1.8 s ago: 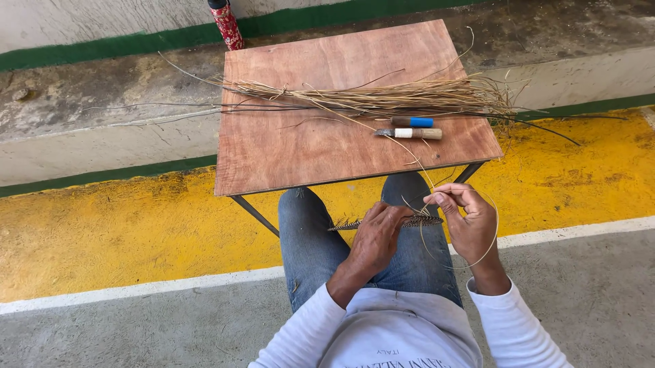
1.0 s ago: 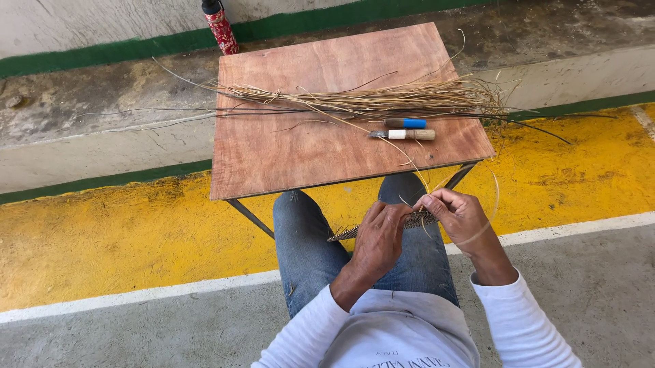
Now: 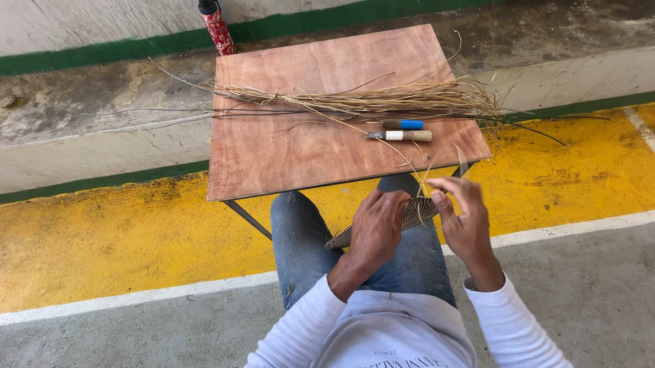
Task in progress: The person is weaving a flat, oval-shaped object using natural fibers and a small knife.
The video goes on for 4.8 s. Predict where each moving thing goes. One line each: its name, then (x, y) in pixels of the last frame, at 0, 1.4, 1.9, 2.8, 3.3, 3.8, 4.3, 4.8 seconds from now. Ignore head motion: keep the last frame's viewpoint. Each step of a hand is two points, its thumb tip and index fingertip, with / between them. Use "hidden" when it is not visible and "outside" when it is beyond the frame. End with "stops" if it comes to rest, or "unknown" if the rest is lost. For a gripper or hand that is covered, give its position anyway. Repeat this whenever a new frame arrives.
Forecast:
light fiber weaving strand: (461, 158) (425, 102) (424, 125) (450, 255) (493, 212) (482, 187) (462, 128) (436, 123)
left hand: (405, 207)/(406, 197) (407, 203)/(420, 180) (408, 206)/(422, 180) (408, 213)/(417, 195) (412, 211)/(410, 201) (407, 208)/(407, 197) (407, 190)/(408, 181) (401, 206)/(425, 184)
right hand: (429, 199)/(427, 189) (418, 200)/(422, 195) (416, 211)/(416, 201) (451, 179)/(450, 169) (436, 186)/(435, 185) (428, 188)/(419, 192) (426, 191)/(431, 183) (418, 179)/(419, 176)

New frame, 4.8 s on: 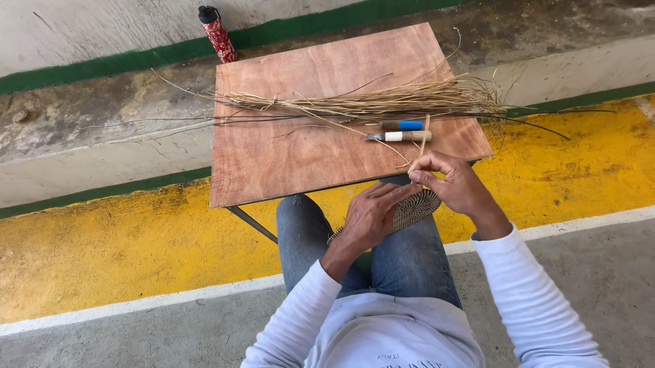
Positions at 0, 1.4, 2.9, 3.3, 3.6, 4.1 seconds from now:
light fiber weaving strand: (427, 123) hidden (453, 169) (450, 157) (424, 132) (409, 141)
left hand: (395, 207)/(418, 184) (401, 199)/(403, 173) (408, 205)/(408, 196) (412, 206)/(411, 198) (403, 209)/(416, 192) (402, 206)/(415, 189)
right hand: (411, 180)/(412, 176) (593, 171)/(572, 174) (420, 196)/(418, 190) (422, 198)/(425, 192) (415, 185)/(417, 179) (416, 203)/(419, 194)

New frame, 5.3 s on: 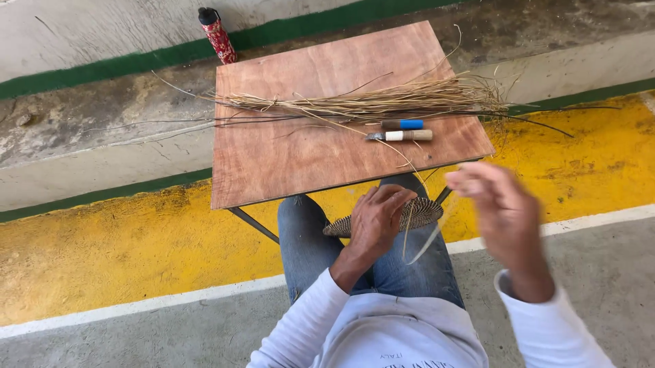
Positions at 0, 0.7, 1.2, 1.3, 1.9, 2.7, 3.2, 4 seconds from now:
light fiber weaving strand: (425, 245) (435, 238) (435, 244) (430, 249) (443, 270) (455, 266) (460, 258) (475, 223)
left hand: (402, 208)/(411, 194) (396, 205)/(402, 183) (399, 207)/(400, 197) (401, 208)/(402, 202) (403, 231)/(396, 220) (397, 234)/(398, 230) (407, 233)/(395, 227) (413, 218)/(416, 206)
right hand: (480, 183)/(472, 175) (420, 193)/(418, 187) (419, 198)/(417, 194) (421, 198)/(417, 197) (423, 236)/(425, 223) (426, 241)/(421, 229) (424, 237)/(419, 225) (424, 222)/(436, 207)

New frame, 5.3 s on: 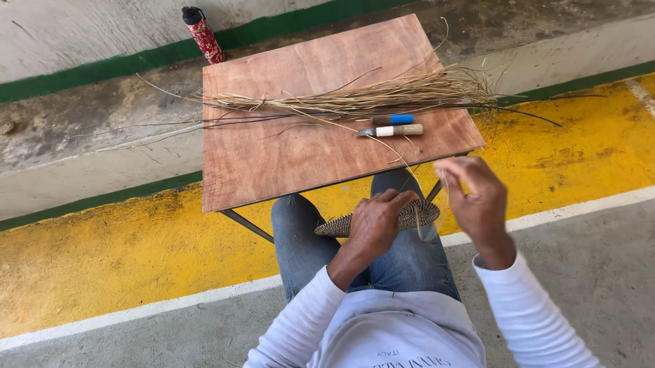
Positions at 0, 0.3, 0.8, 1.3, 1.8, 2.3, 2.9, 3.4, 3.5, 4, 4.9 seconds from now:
light fiber weaving strand: (428, 237) (447, 220) (442, 214) (438, 192) (444, 159) (417, 146) (505, 207) (412, 241) (416, 240) (437, 227) (441, 205)
left hand: (397, 211)/(415, 194) (400, 205)/(403, 195) (402, 206)/(405, 198) (404, 207)/(414, 193) (403, 209)/(413, 193) (401, 208)/(418, 190) (400, 212)/(418, 197) (403, 208)/(406, 179) (403, 208)/(404, 181) (404, 208)/(403, 194) (403, 203)/(406, 193)
right hand: (445, 168)/(444, 160) (434, 175)/(432, 171) (422, 189)/(419, 187) (421, 207)/(427, 196) (422, 183)/(421, 181) (415, 207)/(418, 198) (573, 228)/(552, 212) (435, 182)/(432, 169) (425, 184)/(424, 174) (423, 184)/(422, 181) (421, 196)/(419, 188)

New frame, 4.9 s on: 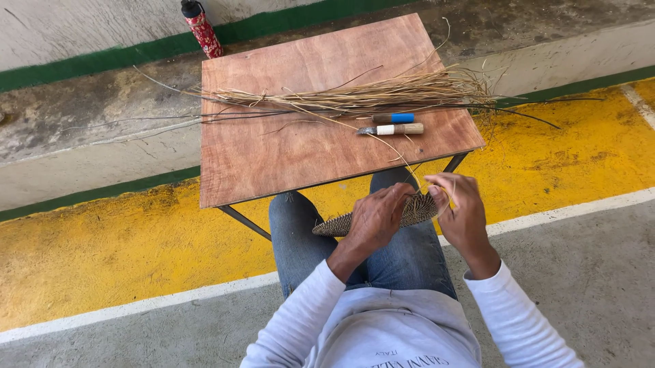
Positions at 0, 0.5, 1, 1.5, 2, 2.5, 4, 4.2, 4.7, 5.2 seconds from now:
light fiber weaving strand: (445, 204) (518, 164) (503, 141) (439, 147) (452, 141) (437, 135) (439, 137) (436, 139) (420, 143) (525, 197)
left hand: (407, 201)/(410, 191) (412, 205)/(414, 197) (406, 211)/(428, 194) stops
right hand: (425, 195)/(423, 186) (428, 183)/(428, 180) (536, 104)/(549, 99) (432, 169)/(429, 167) (440, 161)/(439, 159) (430, 175)/(426, 173) (434, 181)/(425, 188) (431, 184)/(422, 190) (420, 203)/(423, 196) (514, 199)/(510, 193)

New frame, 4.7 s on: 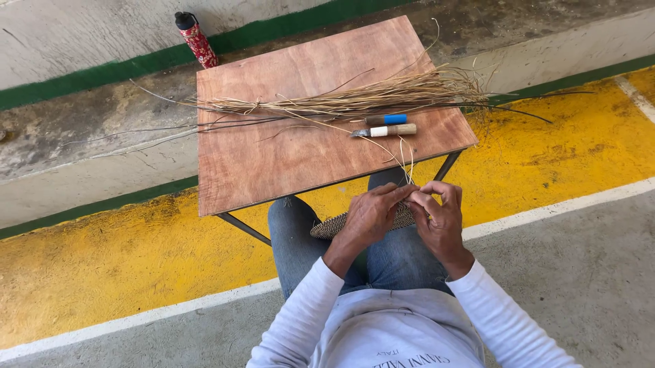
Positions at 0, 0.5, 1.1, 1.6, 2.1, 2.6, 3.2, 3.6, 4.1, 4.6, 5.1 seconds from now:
light fiber weaving strand: (405, 143) (504, 191) (416, 238) (436, 215) (425, 227) (422, 231) (425, 169) (426, 155) (403, 143) (405, 166) (493, 211)
left hand: (396, 207)/(415, 185) (399, 208)/(415, 189) (401, 202)/(403, 187) (397, 206)/(399, 196) (399, 211)/(398, 201) (400, 214)/(399, 205) (401, 202)/(403, 195) (400, 214)/(408, 202) (397, 209)/(410, 194) (398, 212)/(412, 192) (396, 204)/(403, 184)
right hand: (409, 202)/(411, 195) (493, 194)/(490, 188) (433, 178)/(429, 168) (420, 183)/(417, 179) (410, 198)/(409, 196) (409, 202)/(408, 203) (413, 212)/(411, 204) (415, 182)/(414, 178) (412, 205)/(415, 195) (426, 207)/(426, 203) (570, 226)/(550, 199)

